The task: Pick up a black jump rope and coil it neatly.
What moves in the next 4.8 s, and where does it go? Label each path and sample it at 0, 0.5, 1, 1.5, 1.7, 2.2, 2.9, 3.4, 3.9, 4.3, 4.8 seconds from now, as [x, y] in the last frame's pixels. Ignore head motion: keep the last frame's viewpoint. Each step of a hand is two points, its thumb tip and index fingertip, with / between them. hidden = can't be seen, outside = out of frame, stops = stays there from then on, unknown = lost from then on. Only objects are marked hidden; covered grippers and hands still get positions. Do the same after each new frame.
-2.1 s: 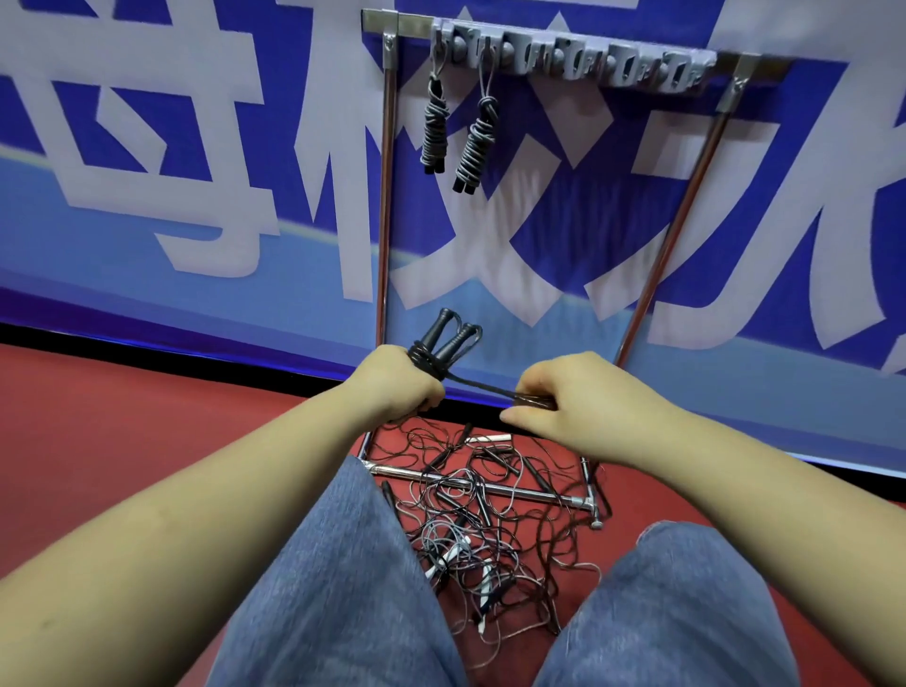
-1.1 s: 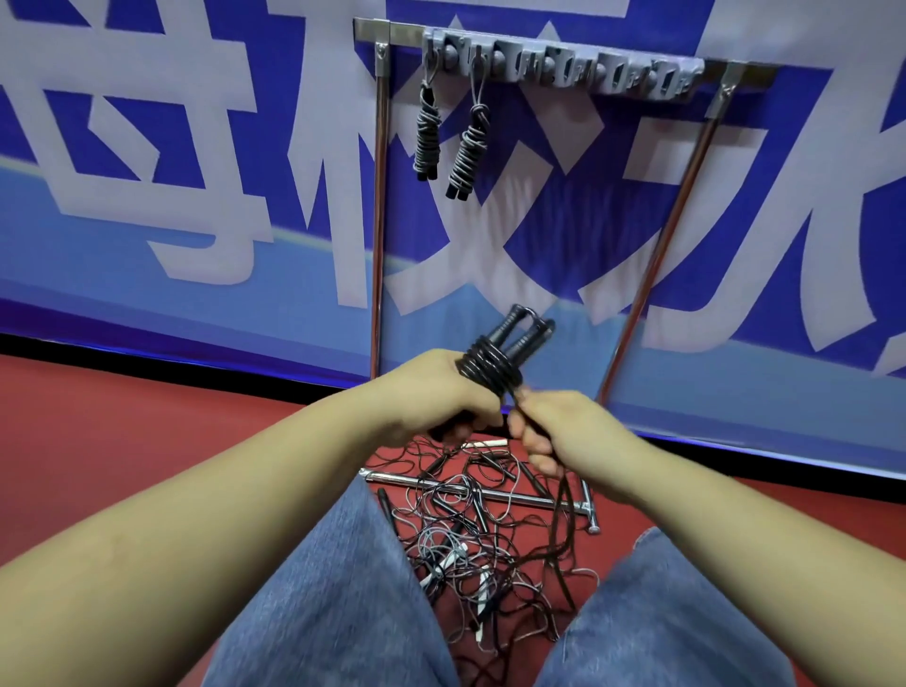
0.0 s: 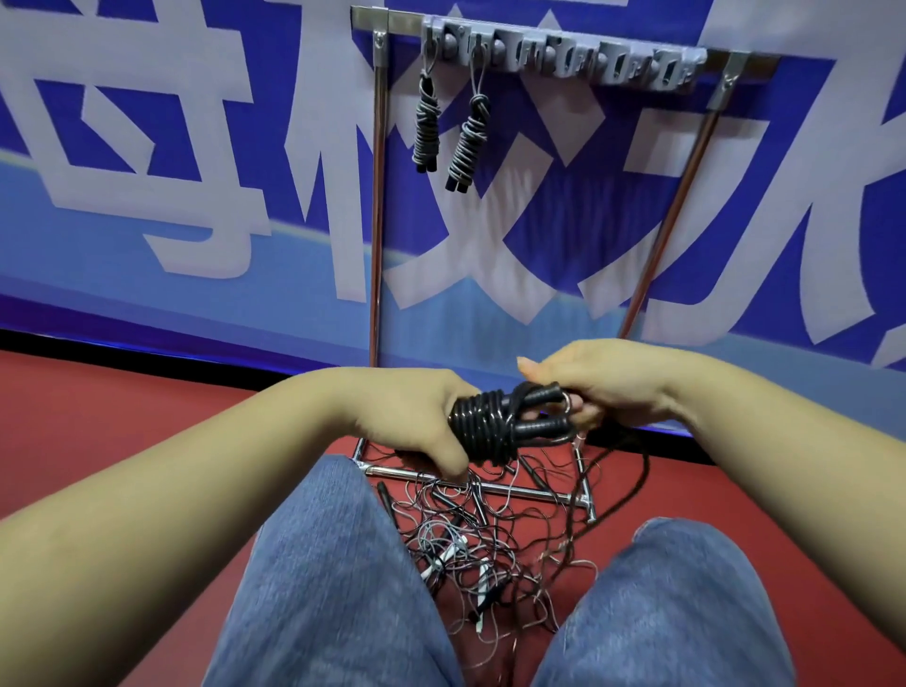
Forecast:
black jump rope: [490, 425] [493, 395] [464, 376] [502, 434] [515, 447] [501, 394] [511, 392] [504, 391] [496, 389] [466, 372] [496, 443]
left hand: [456, 478]/[461, 454] [491, 467]/[492, 452] [455, 431]/[452, 414] [471, 476]/[479, 458] [471, 492]/[490, 470] [501, 466]/[511, 440] [517, 449]/[513, 432] unknown
right hand: [503, 362]/[557, 424] [517, 371]/[503, 372] [504, 412]/[535, 447] [514, 429]/[543, 394] [543, 449]/[557, 420] [531, 351]/[508, 390] [526, 366]/[529, 400] unknown

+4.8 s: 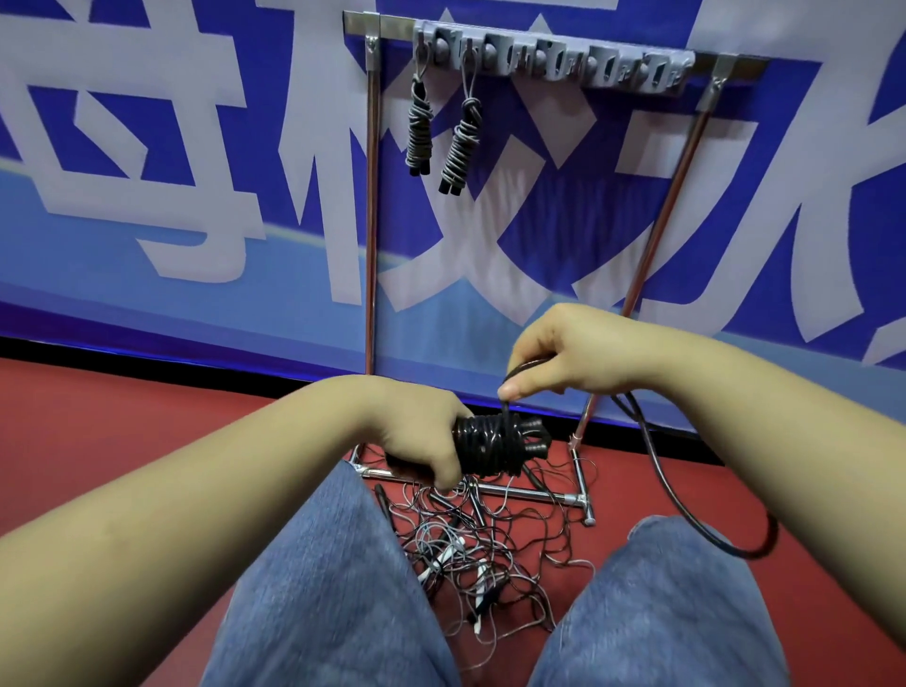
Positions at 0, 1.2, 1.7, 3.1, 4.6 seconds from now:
black jump rope: [488, 443] [476, 404] [524, 446] [486, 406] [474, 391]
left hand: [446, 482]/[459, 462] [445, 421]/[444, 414] [480, 481]/[487, 451] [499, 447]/[491, 423] [488, 375]/[490, 395]
right hand: [490, 393]/[506, 395] [469, 425]/[478, 415] [488, 398]/[526, 413] [485, 393]/[491, 408] [488, 388]/[482, 401]

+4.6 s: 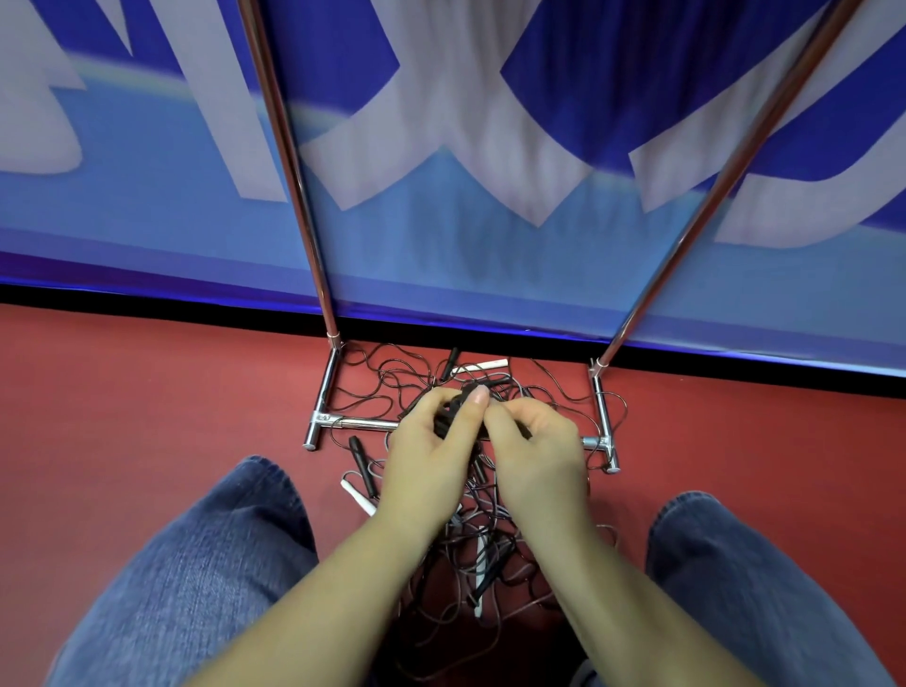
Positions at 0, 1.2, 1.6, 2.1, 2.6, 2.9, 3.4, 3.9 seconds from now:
black jump rope: [460, 411] [471, 425] [459, 411] [454, 440] [469, 448] [468, 443] [475, 418] [464, 448]
left hand: [486, 389]/[490, 411] [482, 404]/[483, 391] [500, 418]/[483, 397] [508, 404]/[470, 381] [467, 370]/[492, 381] [459, 370]/[470, 394] [460, 390]/[473, 388] [459, 398]/[472, 435]
right hand: [486, 399]/[476, 428] [503, 407]/[501, 397] [488, 413]/[491, 394] [485, 422]/[482, 383] [491, 404]/[491, 395] [481, 411]/[494, 402] [488, 400]/[485, 414] [478, 425]/[472, 402]

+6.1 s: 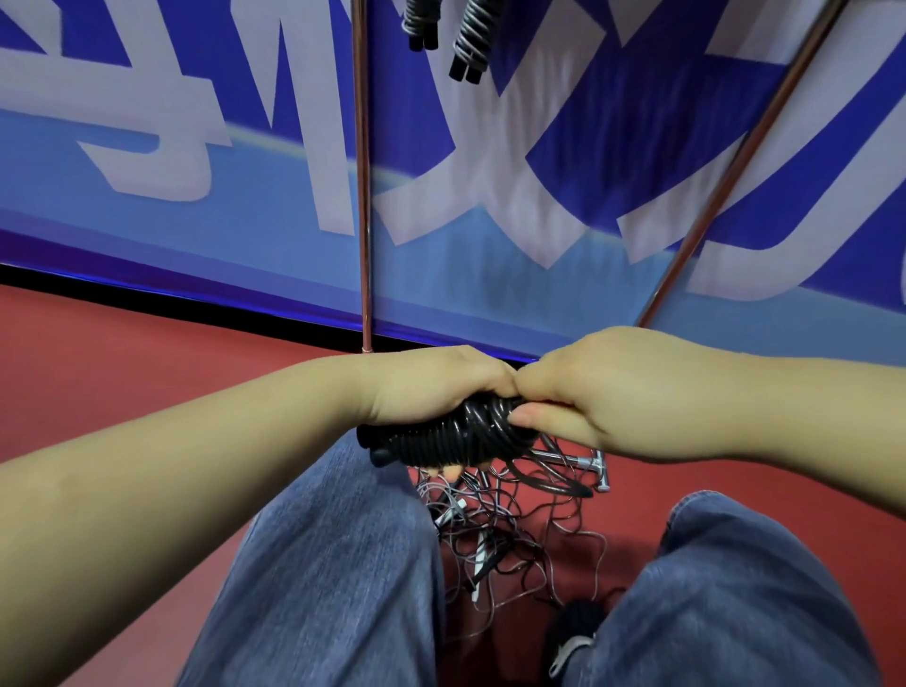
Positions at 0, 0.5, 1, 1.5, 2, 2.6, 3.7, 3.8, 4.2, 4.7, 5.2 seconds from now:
black jump rope: hidden [469, 431] [468, 439] [486, 421] [496, 384] [506, 388] [507, 383] [507, 382] [520, 382] [552, 408] [580, 308]

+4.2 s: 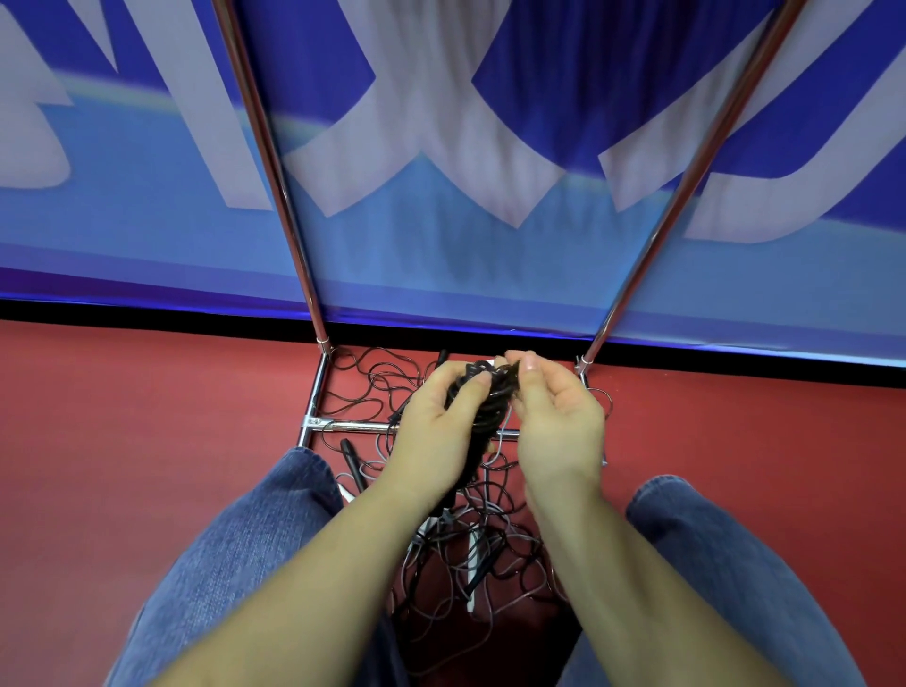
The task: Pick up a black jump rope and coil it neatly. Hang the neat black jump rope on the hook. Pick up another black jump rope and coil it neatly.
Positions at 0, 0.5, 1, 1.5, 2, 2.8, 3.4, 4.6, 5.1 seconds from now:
black jump rope: [486, 418] [527, 462] [545, 390] outside outside outside outside hidden hidden
left hand: [490, 375]/[502, 382] [559, 459]/[564, 422] [572, 316]/[573, 311] unknown
right hand: [523, 359]/[508, 352] [564, 365]/[546, 382] [528, 96]/[562, 201] unknown

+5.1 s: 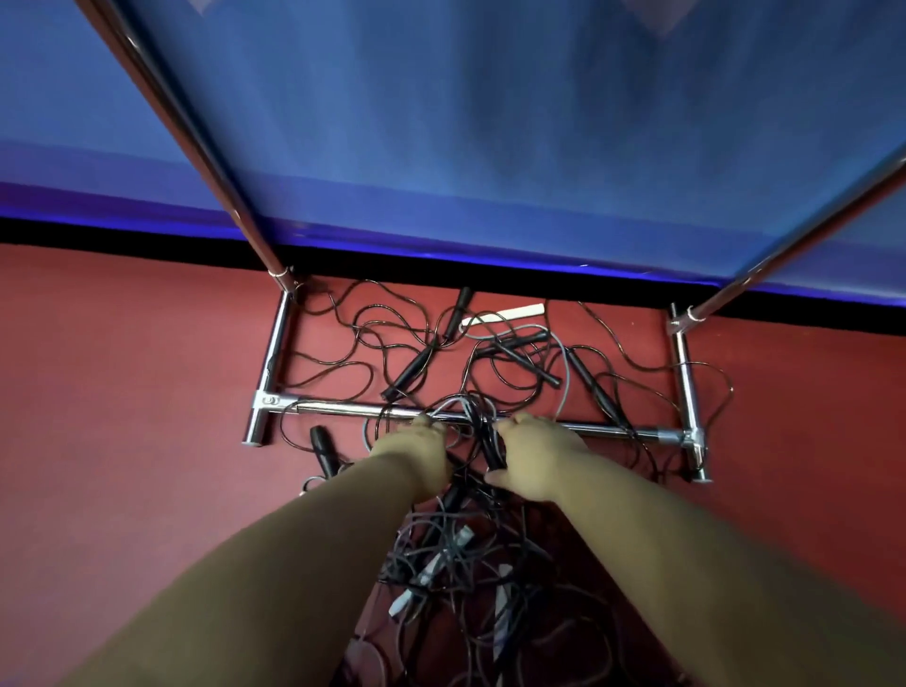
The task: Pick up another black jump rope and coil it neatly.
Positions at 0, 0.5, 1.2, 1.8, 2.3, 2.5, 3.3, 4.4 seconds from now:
black jump rope: [481, 442] [478, 429] [584, 425] hidden hidden hidden hidden hidden
left hand: [437, 462]/[439, 429] [463, 415]/[474, 399] [539, 377]/[521, 390] unknown

